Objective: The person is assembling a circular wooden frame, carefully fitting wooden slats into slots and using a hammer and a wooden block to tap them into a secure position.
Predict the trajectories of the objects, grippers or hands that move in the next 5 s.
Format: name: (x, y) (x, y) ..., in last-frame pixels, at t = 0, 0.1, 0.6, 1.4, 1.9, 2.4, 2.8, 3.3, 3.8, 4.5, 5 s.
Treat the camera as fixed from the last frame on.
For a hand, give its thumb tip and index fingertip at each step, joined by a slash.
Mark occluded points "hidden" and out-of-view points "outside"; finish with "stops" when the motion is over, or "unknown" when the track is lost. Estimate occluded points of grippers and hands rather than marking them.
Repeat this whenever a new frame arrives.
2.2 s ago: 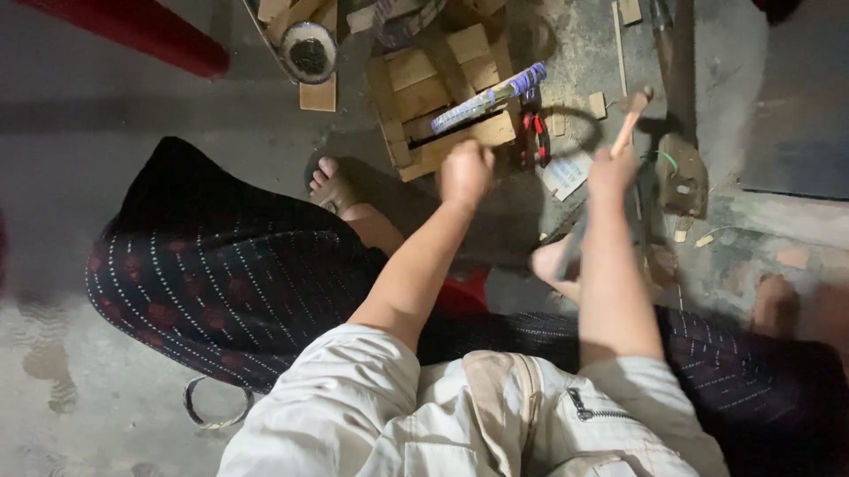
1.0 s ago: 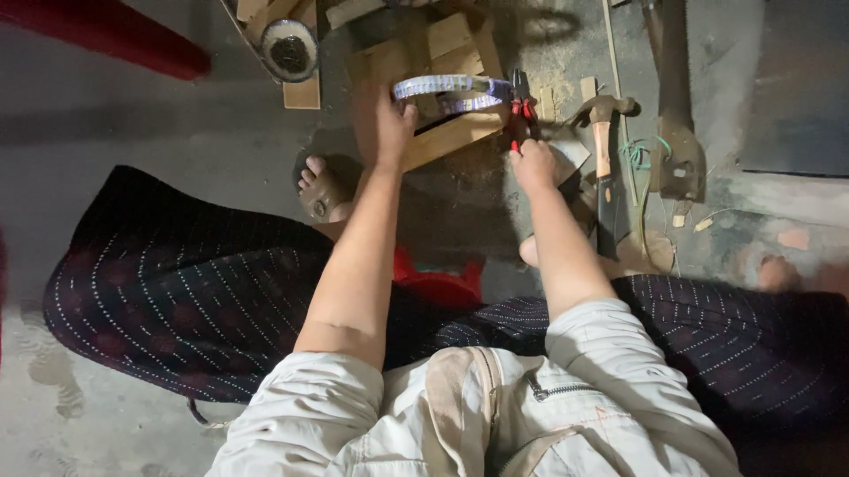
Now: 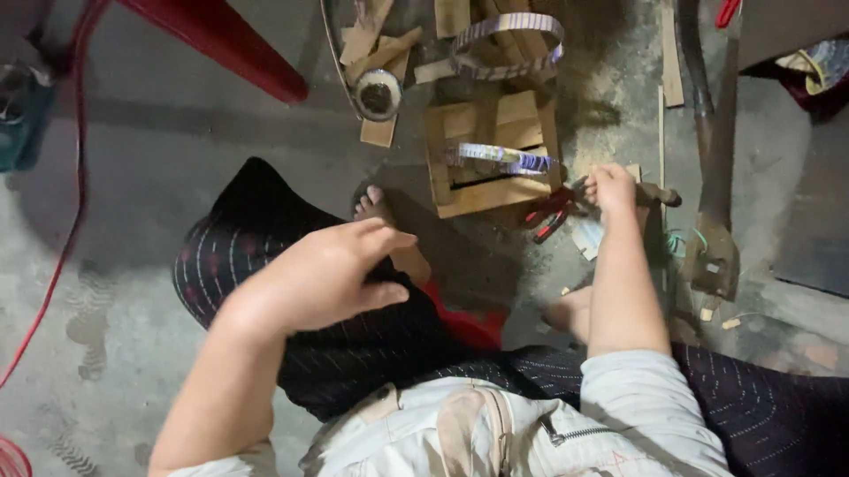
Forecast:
claw hammer with black grip: (642, 212) (642, 212) (642, 212) (642, 212) (642, 212) (642, 212) (642, 212) (663, 223) outside hidden hidden
long wooden slat with nails: hidden hidden hidden (671, 58) (667, 62) (472, 126) (373, 76) (388, 53) (536, 84) (614, 81) (646, 79)
left hand: (403, 296)/(410, 237) (392, 280)/(391, 229) (405, 291)/(422, 219) (399, 292)/(418, 226) (403, 271)/(410, 220) (521, 175)/(549, 176) (379, 38)/(411, 24) (358, 1)/(425, 10) (529, 52)/(569, 54) (613, 45)/(677, 37) (652, 52)/(710, 56)
right hand: (595, 169)/(589, 173) (581, 146)/(582, 146) (538, 87)/(540, 95) (628, 110)/(625, 100) (609, 132)/(598, 115) (506, 273)/(440, 241) (637, 249)/(626, 216) (689, 214)/(657, 196) outside outside outside/(841, 155)

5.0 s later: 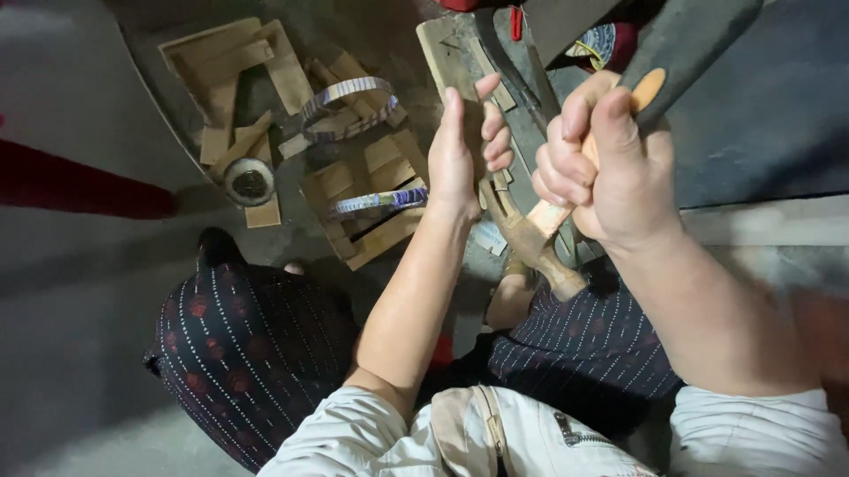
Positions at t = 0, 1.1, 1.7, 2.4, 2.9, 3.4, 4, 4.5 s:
claw hammer with black grip: (624, 126) (650, 134) (665, 176) (719, 215) (726, 227) (766, 197) (813, 179) (692, 111)
long wooden slat with nails: (460, 106) (441, 110) (454, 133) (461, 137) (471, 148) (480, 122) (486, 125) (544, 148)
left hand: (451, 87)/(499, 75) (435, 73)/(466, 69) (438, 86)/(463, 102) (457, 108)/(473, 118) (459, 116)/(477, 124) (502, 116)/(526, 128) (553, 163)/(550, 156) (549, 206)/(555, 215)
right hand: (618, 99)/(574, 135) (642, 119)/(596, 143) (662, 158)/(608, 174) (746, 217)/(652, 198) (734, 239)/(644, 214) (763, 193)/(659, 193) (799, 151)/(699, 161) (593, 120)/(602, 68)

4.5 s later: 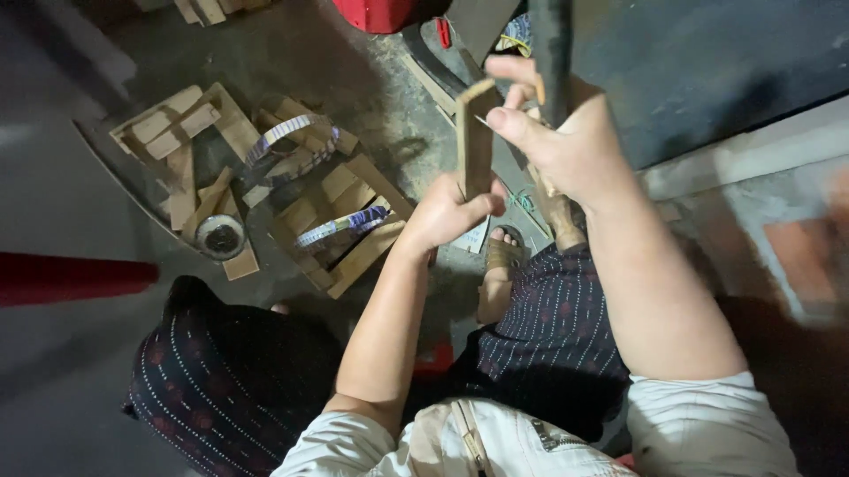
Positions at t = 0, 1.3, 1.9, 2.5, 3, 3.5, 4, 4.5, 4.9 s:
claw hammer with black grip: (554, 93) (516, 120) (542, 142) (565, 156) (573, 153) (598, 153) (586, 123) (532, 106) (550, 156)
long wooden slat with nails: (475, 148) (367, 155) (411, 148) (407, 146) (398, 158) (413, 146) (402, 143) (437, 169) (497, 169)
left hand: (495, 201)/(502, 208) (368, 133)/(405, 131) (449, 153)/(427, 171) (424, 136)/(425, 157) (414, 146)/(417, 160) (438, 138)/(454, 139) (454, 147)/(449, 150) (476, 203)/(477, 198) (511, 264)/(521, 254)
right hand: (496, 116)/(491, 68) (473, 130)/(474, 142) (504, 136)/(494, 170) (550, 133)/(524, 162) (567, 129)/(540, 154) (589, 117)/(552, 145) (579, 85)/(545, 122) (477, 111)/(473, 95) (507, 116)/(528, 109)

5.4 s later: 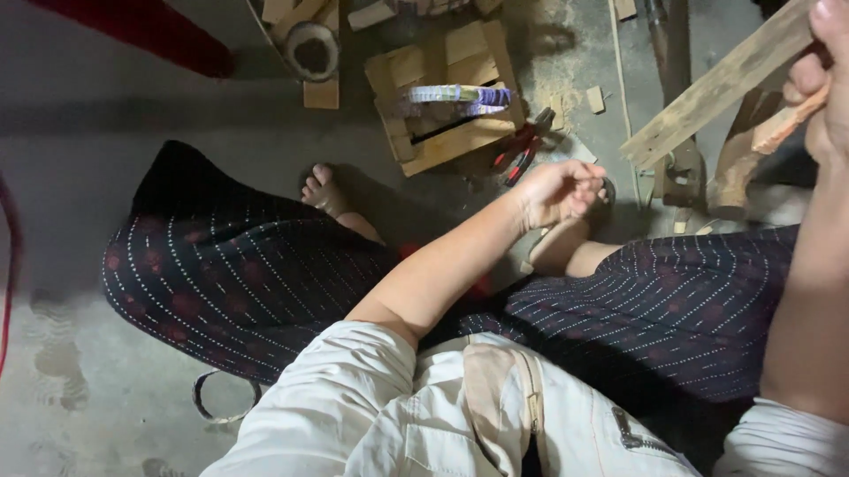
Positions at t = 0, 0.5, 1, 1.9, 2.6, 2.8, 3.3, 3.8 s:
claw hammer with black grip: (799, 114) (789, 115) (626, 110) (610, 81) (524, 70) (520, 68) (489, 60) (495, 60)
purple-wrapped hoop: (458, 99) (458, 99) (458, 99) (489, 59) (490, 83) (485, 85) (469, 93) (478, 96)
slatted wooden frame: (444, 97) (444, 97) (452, 87) (440, 91) (435, 98) (435, 94) (426, 93) (437, 87)
long wooden slat with nails: (723, 82) (710, 96) (584, 139) hidden hidden hidden hidden hidden
left hand: (588, 179)/(600, 173) (476, 130)/(477, 137) (435, 118)/(438, 128) (458, 106)/(457, 116) (464, 114)/(470, 131) (451, 125)/(447, 132) (451, 121)/(452, 125) (435, 128)/(444, 123)
right hand: (808, 11)/(803, 19) (791, 34)/(777, 44) (589, 98)/(610, 109) (580, 58)/(568, 93) (493, 62)/(495, 87) (498, 49)/(503, 57) (479, 20)/(488, 24) outside

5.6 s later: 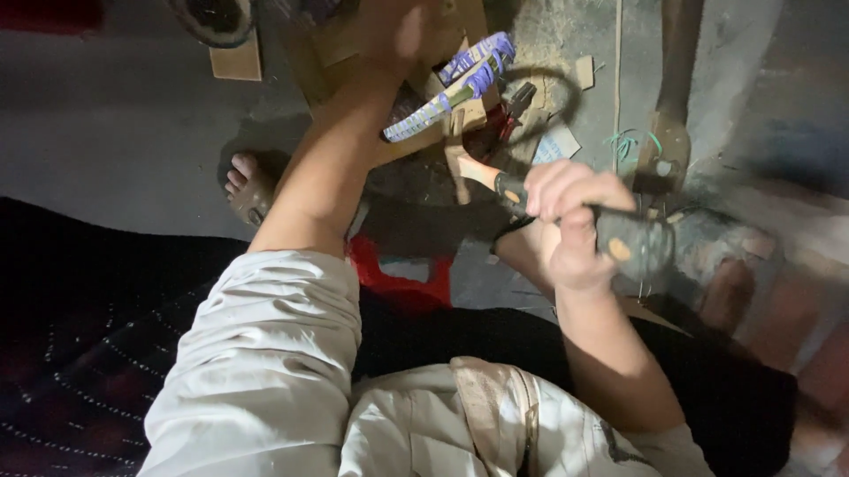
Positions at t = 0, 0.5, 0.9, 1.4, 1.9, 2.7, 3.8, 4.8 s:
claw hammer with black grip: (531, 199) (474, 105) (448, 72) (429, 46) (432, 112) (459, 161) (473, 154) (448, 212)
slatted wooden frame: hidden hidden hidden (383, 69) (383, 66) (385, 73) (389, 62) (402, 71)
right hand: (584, 215)/(555, 220) (478, 44)/(480, 79) outside/(469, 24) outside (473, 78)/(476, 99) (487, 204)/(483, 197) (485, 174)/(485, 186) (414, 272)/(436, 264)

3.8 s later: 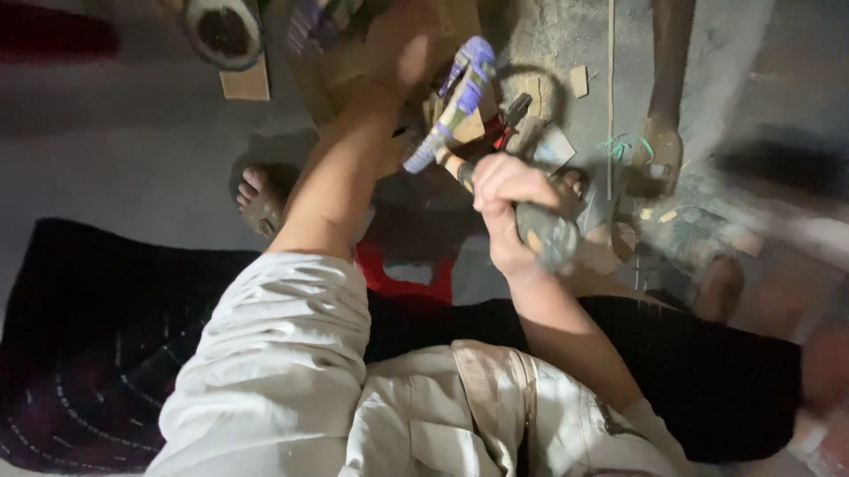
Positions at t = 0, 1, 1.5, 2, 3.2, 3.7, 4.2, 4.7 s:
claw hammer with black grip: (480, 183) (460, 234) (549, 253) (592, 280) (568, 308) (564, 291) (548, 307) (525, 204)
purple-wrapped hoop: (451, 103) (451, 103) (451, 103) (402, 104) (379, 121) stops
slatted wooden frame: (395, 80) (406, 92) (393, 80) (404, 103) stops
left hand: (429, 35)/(430, 20) (439, 32)/(435, 30) (428, 11)/(430, 25) (351, 79)/(366, 91) (466, 144)/(462, 168) (459, 143)/(460, 159) (470, 176)/(469, 176) (375, 79)/(393, 73)
right hand: (491, 201)/(492, 211) (429, 291)/(448, 281) (609, 285)/(589, 285) (682, 328)/(662, 311) (612, 362)/(609, 342) (599, 338)/(600, 324) (571, 353)/(572, 346) (511, 213)/(506, 212)

